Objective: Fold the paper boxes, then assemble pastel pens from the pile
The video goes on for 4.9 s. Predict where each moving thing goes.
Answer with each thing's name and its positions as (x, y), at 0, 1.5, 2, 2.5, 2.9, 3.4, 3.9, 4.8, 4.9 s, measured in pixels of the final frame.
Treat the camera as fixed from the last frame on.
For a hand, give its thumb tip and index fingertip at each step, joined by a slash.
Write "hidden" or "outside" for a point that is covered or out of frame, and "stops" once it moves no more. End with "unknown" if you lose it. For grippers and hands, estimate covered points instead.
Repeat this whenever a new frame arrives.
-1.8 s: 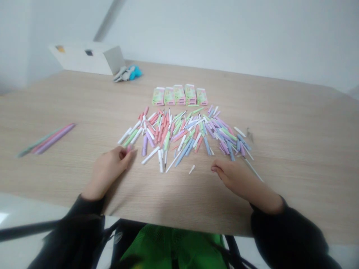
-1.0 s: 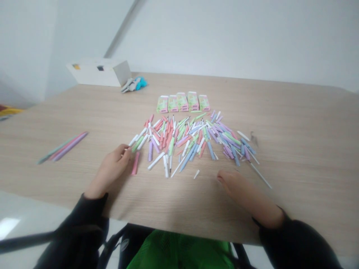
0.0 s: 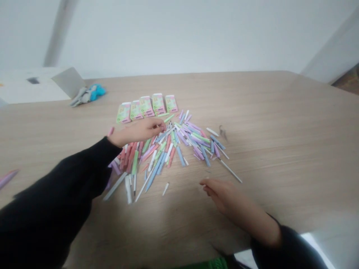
pink pen cap: hidden hidden (58, 167) (67, 168) (74, 169) (82, 169) stops
pink pen barrel: hidden hidden hidden hidden hidden (143, 143) (137, 133) (109, 223) (112, 215)
right hand: (207, 188)/(198, 189) (211, 186)/(201, 187) (177, 194)/(167, 195) (170, 194)/(160, 195) (175, 190)/(166, 189) (182, 194)/(169, 194) (181, 194)/(168, 195) (181, 194)/(173, 193) (180, 194)/(172, 194)

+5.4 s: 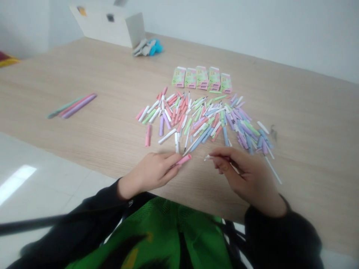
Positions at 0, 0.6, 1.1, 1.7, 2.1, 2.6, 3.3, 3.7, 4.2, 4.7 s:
pink pen barrel: (182, 161) (191, 158) (205, 149) (203, 140) (215, 134) (220, 134) (225, 131) (191, 136) (187, 135) (171, 126)
thin pink pen part: (214, 157) (216, 154) hidden hidden hidden hidden hidden hidden hidden (196, 140)
left hand: (180, 165)/(179, 166) (188, 162)/(193, 157) (201, 154)/(204, 157) (200, 148)/(206, 157) (197, 152)/(203, 149) (199, 149)/(196, 152) (198, 148)/(199, 147) (194, 138)/(193, 134) (185, 128)/(187, 129) (163, 119)/(167, 119)
right hand: (216, 158)/(208, 156) (220, 154)/(212, 156) (207, 148)/(204, 143) (206, 138)/(205, 133) (222, 128)/(221, 124) (227, 128)/(226, 125) (235, 126)/(235, 124) (198, 140)/(195, 137) stops

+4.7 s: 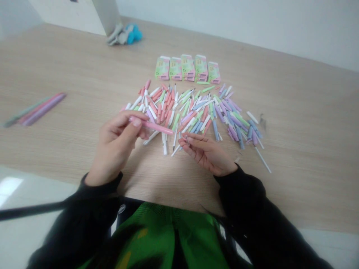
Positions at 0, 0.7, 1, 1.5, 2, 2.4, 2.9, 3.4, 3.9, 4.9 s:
pink pen barrel: (151, 126) (91, 122) stops
thin pink pen part: (184, 138) (192, 135) (198, 133) (195, 137) (191, 135) (197, 133) (155, 118) (164, 128) (167, 134) (171, 135)
left hand: (140, 119)/(146, 119) (102, 132)/(99, 126) (102, 133)/(97, 123) (194, 145)/(195, 141) (190, 137)/(189, 141) (196, 137)/(197, 137) (157, 115)/(154, 118) (165, 130)/(164, 133) (167, 138)/(167, 139) (170, 139)/(172, 140)
right hand: (185, 139)/(184, 135) (192, 133)/(193, 130) (198, 130)/(198, 128) (194, 131)/(195, 131) (193, 131)/(194, 132) (197, 129)/(196, 129) (216, 131)/(215, 133) (207, 133)/(206, 129) (183, 127)/(179, 132) (182, 133)/(180, 135)

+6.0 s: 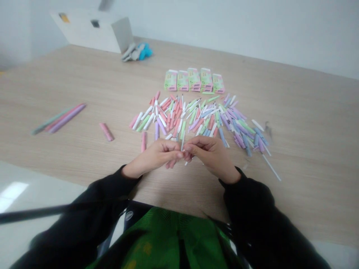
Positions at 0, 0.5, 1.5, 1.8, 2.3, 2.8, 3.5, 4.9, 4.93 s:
thin pink pen part: (183, 152) (207, 150) (212, 146) (202, 151) (198, 152) (198, 151) (197, 152) (220, 146) (220, 146)
pink pen grip section: hidden (166, 118) (177, 119) (185, 124) (193, 131) (193, 132) (192, 136) (190, 128) (190, 128)
left hand: (188, 153)/(176, 162) (167, 118)/(162, 124) (179, 111)/(175, 118) (185, 117)/(186, 123) (188, 125)/(193, 130) (189, 127)/(192, 130) (191, 132)/(195, 134) (191, 129)/(196, 121) (191, 129)/(196, 122)
right hand: (183, 146)/(184, 152) (206, 149)/(206, 152) (215, 143)/(213, 147) (207, 150)/(204, 152) (198, 154)/(198, 154) (199, 154)/(198, 154) (197, 154)/(196, 152) (225, 145)/(221, 147) (226, 145)/(221, 147)

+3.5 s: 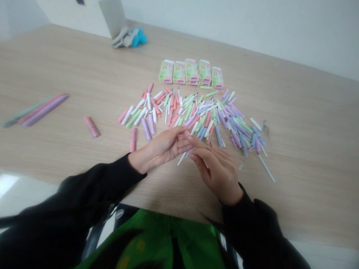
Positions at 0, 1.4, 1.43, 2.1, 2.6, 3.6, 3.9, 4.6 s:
thin pink pen part: (191, 152) (216, 147) stops
pink pen grip section: (187, 134) (184, 125) (184, 125) (178, 129) (181, 126) (185, 129) stops
left hand: (185, 130)/(189, 132) (184, 127)/(191, 118) (185, 127)/(190, 120) (183, 122)/(184, 127) (179, 120)/(183, 121) (186, 134)/(191, 128) (187, 133)/(189, 128) (190, 136)/(192, 130)
right hand: (190, 155)/(189, 153) (222, 146)/(217, 148) (222, 146)/(217, 148) (221, 145)/(217, 148) stops

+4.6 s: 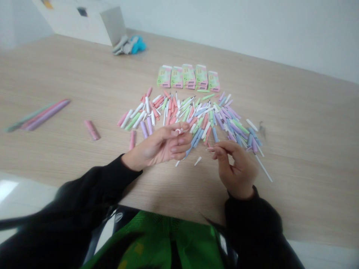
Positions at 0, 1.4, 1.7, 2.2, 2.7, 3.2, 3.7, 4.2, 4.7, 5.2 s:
thin pink pen part: (210, 149) (219, 148) (224, 145) (231, 150) (232, 156) (225, 163) (215, 158) (211, 156) (214, 159) (218, 162)
pink pen grip section: (181, 131) (183, 128) (181, 131) (175, 145) (165, 162) (165, 165) (160, 170) (160, 174) (158, 167) (161, 160)
left hand: (185, 136)/(187, 131) (183, 120)/(183, 129) (185, 128)/(185, 139) (178, 139)/(183, 150) (171, 151)/(171, 166) (168, 157)/(168, 174) (170, 160)/(164, 176) (167, 161)/(161, 178) (168, 155)/(165, 171) (169, 157)/(166, 168)
right hand: (217, 148)/(213, 151) (217, 146)/(213, 149) (217, 145)/(214, 148) (217, 149)/(214, 152) (221, 151)/(217, 155) (217, 155)/(213, 159) (209, 155)/(208, 159) (208, 152)/(206, 156) (214, 151)/(208, 148) (266, 163)/(265, 162)

